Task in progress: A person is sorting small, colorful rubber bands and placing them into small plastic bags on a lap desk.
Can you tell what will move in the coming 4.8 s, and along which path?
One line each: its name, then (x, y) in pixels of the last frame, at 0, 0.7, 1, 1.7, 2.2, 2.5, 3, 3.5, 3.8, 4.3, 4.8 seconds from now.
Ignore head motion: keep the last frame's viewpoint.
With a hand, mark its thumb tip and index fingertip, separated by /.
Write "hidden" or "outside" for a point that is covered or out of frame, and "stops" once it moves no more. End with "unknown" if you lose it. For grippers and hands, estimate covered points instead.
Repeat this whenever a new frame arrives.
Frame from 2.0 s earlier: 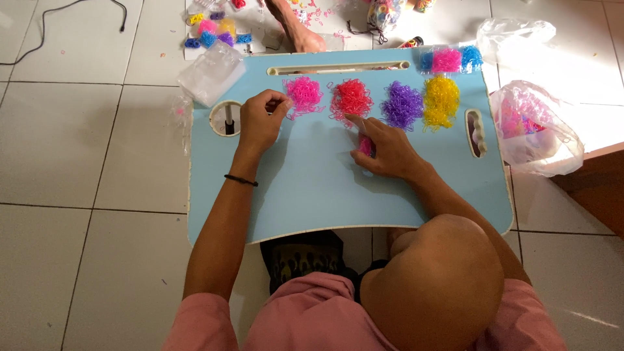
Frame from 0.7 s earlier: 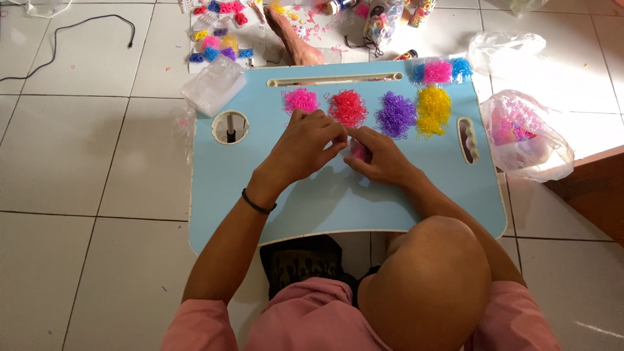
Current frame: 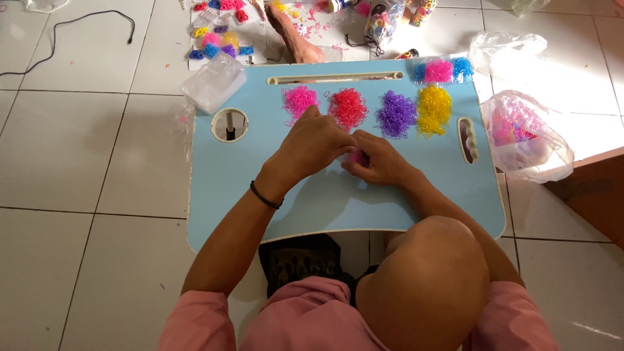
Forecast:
left hand: (347, 147)/(355, 145) (301, 113)/(297, 102) (297, 127)/(287, 117) (290, 117)/(287, 120) (294, 119)/(292, 122) (323, 129)/(321, 128) (339, 146)/(345, 142) (327, 129)/(329, 119) (299, 130)/(290, 121) (302, 127)/(302, 127) (313, 126)/(313, 125)
right hand: (343, 164)/(343, 152) (342, 162)/(351, 147) (340, 164)/(353, 145) (338, 161)/(349, 144) (340, 162)/(351, 144) (340, 163)/(351, 145) (340, 162)/(350, 143) stops

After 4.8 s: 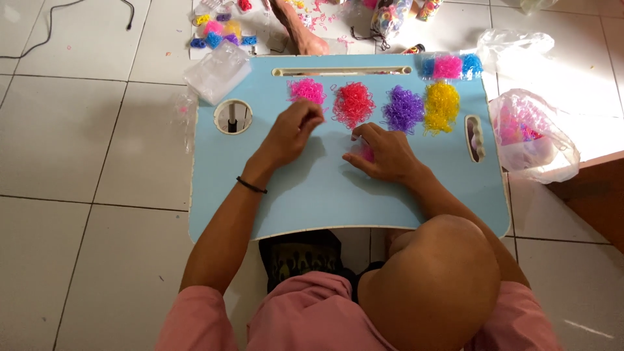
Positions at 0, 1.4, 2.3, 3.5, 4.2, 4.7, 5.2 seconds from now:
left hand: (323, 118)/(322, 117) (354, 140)/(361, 127) (302, 107)/(289, 100) (298, 102)/(290, 105) (336, 133)/(337, 125) (350, 143)/(357, 139) (344, 141)/(356, 138)

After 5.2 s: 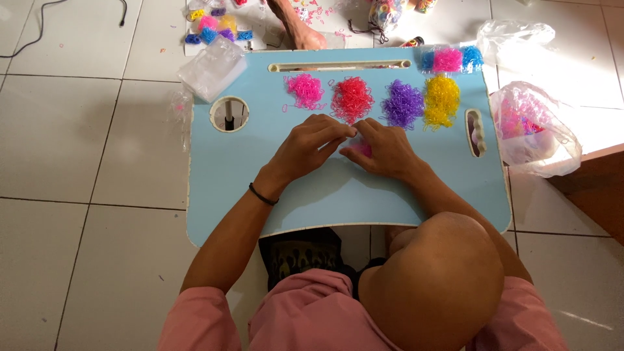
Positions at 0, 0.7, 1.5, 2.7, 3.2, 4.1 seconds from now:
left hand: (343, 138)/(354, 135) (297, 106)/(291, 100) (308, 106)/(297, 104) (294, 100)/(301, 95) (337, 124)/(341, 128) (347, 138)/(353, 136)

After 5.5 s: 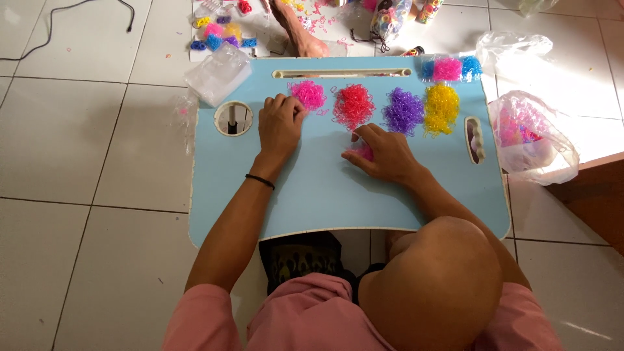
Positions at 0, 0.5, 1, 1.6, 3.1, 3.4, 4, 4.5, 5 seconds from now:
left hand: (306, 111)/(300, 114) (293, 103)/(292, 105) (324, 120)/(324, 117) (350, 142)/(355, 136) (353, 152)/(355, 136) (342, 142)/(347, 137) (360, 155)/(366, 152) (350, 145)/(364, 145) (361, 151)/(365, 149)

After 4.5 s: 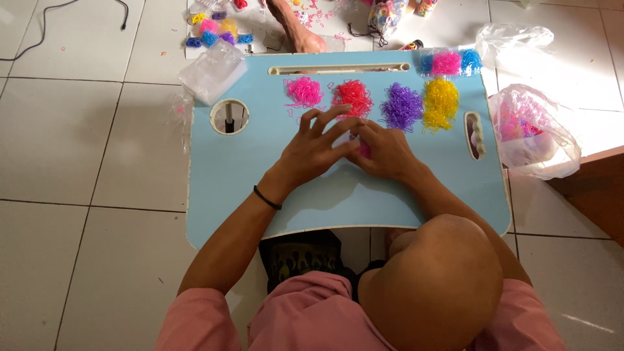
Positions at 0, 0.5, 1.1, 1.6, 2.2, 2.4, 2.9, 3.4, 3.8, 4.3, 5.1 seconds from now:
small clear plastic bag of pink rubber bands: (363, 147) (363, 148) (357, 148) (357, 147) (357, 142) (357, 140) (368, 134) (368, 136) (368, 134) (368, 133) (361, 140)
left hand: (348, 142)/(362, 142) (360, 148)/(364, 146) (339, 132)/(341, 128) (341, 136)/(344, 133) (346, 145)/(349, 140) (346, 141)/(346, 138) (298, 122)/(287, 101) (303, 105)/(302, 106) (307, 106)/(296, 97) (293, 100)/(292, 103) (341, 118)/(337, 118)
right hand: (347, 152)/(352, 138) (345, 154)/(352, 136) (344, 152)/(351, 136) (341, 155)/(351, 135) (342, 153)/(354, 129) (345, 148)/(355, 128) (360, 132)/(363, 127) (360, 133)/(363, 131) (359, 133)/(363, 132) (359, 131)/(361, 129) (351, 146)/(356, 136)

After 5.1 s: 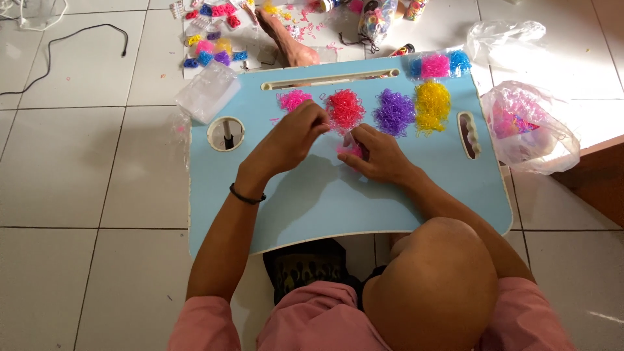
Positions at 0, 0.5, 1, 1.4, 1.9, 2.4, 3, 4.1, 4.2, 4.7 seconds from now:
small clear plastic bag of pink rubber bands: (351, 147) (349, 146) (348, 147) (347, 151) (346, 154) (345, 152) (344, 155) (345, 156) (341, 152) (356, 126)
left hand: (327, 127)/(324, 128) (340, 134)/(345, 135) (335, 132)/(341, 131) (336, 146)/(336, 145) (282, 127)/(274, 115) (280, 121)/(278, 123) (332, 143)/(325, 139) (339, 148)/(335, 138) (333, 139)/(332, 132) (350, 140)/(350, 129)
right hand: (341, 154)/(347, 144) (340, 154)/(349, 144) (341, 151)/(348, 142) (339, 158)/(347, 144) (339, 168)/(349, 149) (338, 168)/(350, 149) (336, 169)/(347, 151) (336, 171)/(348, 148) (339, 171)/(343, 144) (358, 138)/(360, 129)

